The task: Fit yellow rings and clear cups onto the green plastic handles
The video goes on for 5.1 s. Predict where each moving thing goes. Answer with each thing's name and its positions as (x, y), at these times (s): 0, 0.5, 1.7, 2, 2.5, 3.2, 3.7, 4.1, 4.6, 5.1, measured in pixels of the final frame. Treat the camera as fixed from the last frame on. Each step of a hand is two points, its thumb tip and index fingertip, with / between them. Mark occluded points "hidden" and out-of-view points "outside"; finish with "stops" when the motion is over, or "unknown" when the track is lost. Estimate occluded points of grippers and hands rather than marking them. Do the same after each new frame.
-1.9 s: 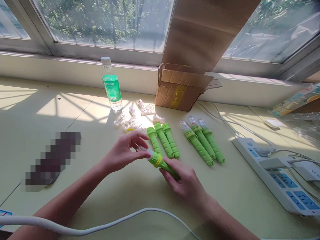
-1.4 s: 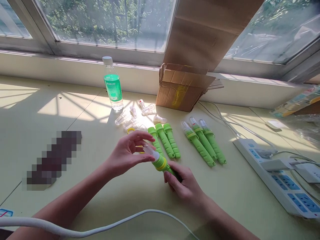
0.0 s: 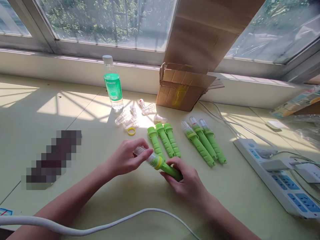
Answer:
green plastic handle with yellow ring: (167, 169) (169, 164) (168, 164) (169, 163) (164, 166) (164, 168) (165, 167) (161, 172) (163, 166) (162, 177)
clear ribbed plastic cup: (144, 154) (144, 150) (144, 152) (143, 150) (141, 156) (142, 159) (143, 161) (142, 164) (140, 161) (141, 167)
left hand: (151, 152)/(148, 154) (154, 152)/(150, 145) (153, 148)/(150, 152) (153, 151)/(150, 147) (149, 145)/(146, 149) (148, 143)/(146, 150) (149, 145)/(148, 149) (147, 150)/(148, 151) (147, 141)/(147, 151) (147, 157)/(150, 154)
right hand: (165, 173)/(165, 166) (169, 168)/(168, 161) (171, 169)/(168, 161) (170, 169)/(166, 162) (168, 172)/(164, 163) (167, 174)/(163, 163) (167, 171)/(161, 164) (165, 179)/(159, 169) (168, 171)/(161, 163) (162, 183)/(156, 177)

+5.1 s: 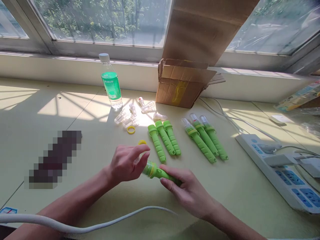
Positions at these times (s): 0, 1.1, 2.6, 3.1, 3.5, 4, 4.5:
green plastic handle with yellow ring: (161, 174) (159, 170) (197, 146) stops
clear ribbed plastic cup: (142, 165) (140, 159) (182, 124) stops
green ribbed plastic handle: (172, 138) (172, 138) (172, 136) (182, 139) (166, 152) stops
yellow plastic ring: (142, 144) (142, 144) (142, 141) (143, 138) (147, 137) (149, 137) (150, 140)
left hand: (146, 154)/(150, 152) (146, 151)/(149, 144) (143, 142)/(144, 139) (145, 140)/(144, 135) (148, 139)/(147, 138) (148, 139)/(148, 139) (152, 149)/(145, 144)
right hand: (162, 180)/(157, 175) (162, 176)/(158, 172) (177, 149)/(175, 143) (182, 148)/(185, 137) (171, 161)/(166, 149) (173, 163)/(167, 150) (175, 161)/(168, 149)

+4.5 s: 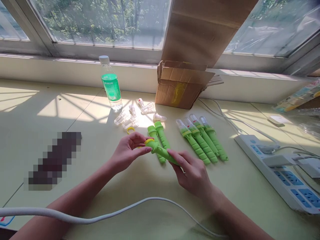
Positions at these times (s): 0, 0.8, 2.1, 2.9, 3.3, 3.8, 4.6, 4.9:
green ribbed plastic handle: (165, 154) (165, 154) (166, 157) (167, 159) (167, 161) stops
yellow plastic ring: (150, 141) (150, 142) (149, 143) (151, 145) (153, 147) (154, 147) (155, 151) (154, 150)
left hand: (152, 150)/(144, 145) (151, 151)/(147, 147) (153, 156)/(147, 149) (154, 157)/(148, 153) (151, 156)/(150, 155) (154, 158)/(152, 154) (155, 159)/(152, 156) (153, 157)/(151, 156)
right hand: (174, 162)/(168, 150) (173, 163)/(167, 150) (171, 165)/(165, 153) (175, 163)/(164, 164) (173, 167)/(165, 164) (171, 163)/(165, 167) (167, 163)/(164, 162) (167, 164)/(165, 158)

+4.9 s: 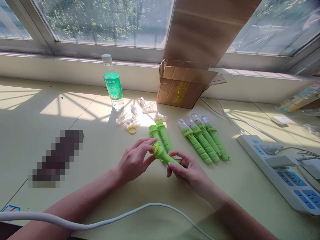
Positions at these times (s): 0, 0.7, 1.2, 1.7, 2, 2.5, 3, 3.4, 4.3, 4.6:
yellow plastic ring: (156, 149) (158, 151) (159, 152) (160, 152) (163, 153) stops
left hand: (155, 156)/(153, 155) (158, 160)/(156, 155) (157, 159)/(156, 156) (155, 159)/(157, 156) (158, 161)/(159, 158) (157, 160)/(160, 158) (157, 161)/(160, 161) (157, 162)/(160, 161) (162, 165)/(161, 159) (160, 165)/(160, 161)
right hand: (169, 163)/(167, 157) (170, 162)/(166, 165) (172, 162)/(169, 174) (168, 167)/(168, 172) (170, 166)/(167, 166) (171, 164)/(167, 171) (169, 168)/(171, 175) (168, 171)/(168, 171) (167, 169)/(168, 165) (172, 163)/(168, 171)

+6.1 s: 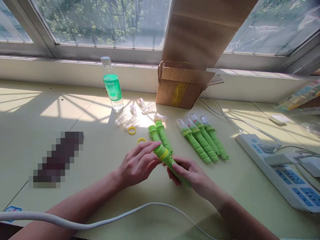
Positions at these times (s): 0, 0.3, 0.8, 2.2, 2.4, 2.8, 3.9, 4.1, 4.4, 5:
green ribbed plastic handle: (172, 165) (171, 166) (173, 170) (176, 169) (177, 168) (178, 167) (170, 164) (169, 165) (172, 170) (170, 165)
white translucent insert: (133, 110) (133, 110) (133, 110) (133, 110) (135, 109) (141, 105) (149, 143) stops
left hand: (159, 163)/(159, 160) (159, 164)/(160, 161) (160, 165)/(160, 161) (131, 111)/(135, 109) (131, 110)/(137, 108) (137, 108)/(140, 108) (153, 146)/(151, 138) (153, 146)/(151, 139) (154, 147)/(154, 137) (153, 146)/(151, 137)
right hand: (170, 166)/(171, 174) (167, 170)/(166, 167) (170, 164)/(164, 171) (174, 157)/(163, 165) (174, 156)/(163, 164) (176, 155)/(165, 163) (167, 166)/(164, 158) (169, 163)/(164, 164) (169, 161)/(166, 166) (164, 167)/(163, 158)

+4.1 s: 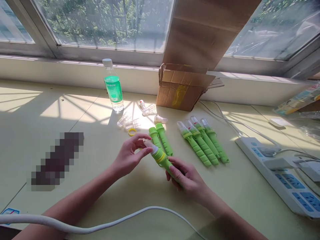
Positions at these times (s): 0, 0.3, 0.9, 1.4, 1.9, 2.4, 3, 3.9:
yellow plastic ring: (161, 158) (163, 160) (161, 158) (163, 160) (163, 162) (166, 162) (168, 160) (169, 161)
white translucent insert: (150, 146) (151, 146) (151, 146) (152, 147) (153, 149) (155, 149) (158, 147) (158, 148)
left hand: (154, 149)/(152, 141) (155, 150)/(155, 140) (153, 149)/(152, 139) (154, 151)/(154, 141) (155, 151)/(154, 141) (156, 153)/(155, 141) (127, 130)/(131, 124) (130, 129)/(129, 127)
right hand: (169, 166)/(164, 166) (170, 164)/(166, 169) (164, 170)/(163, 161) (169, 167)/(164, 169) (164, 172)/(164, 168) stops

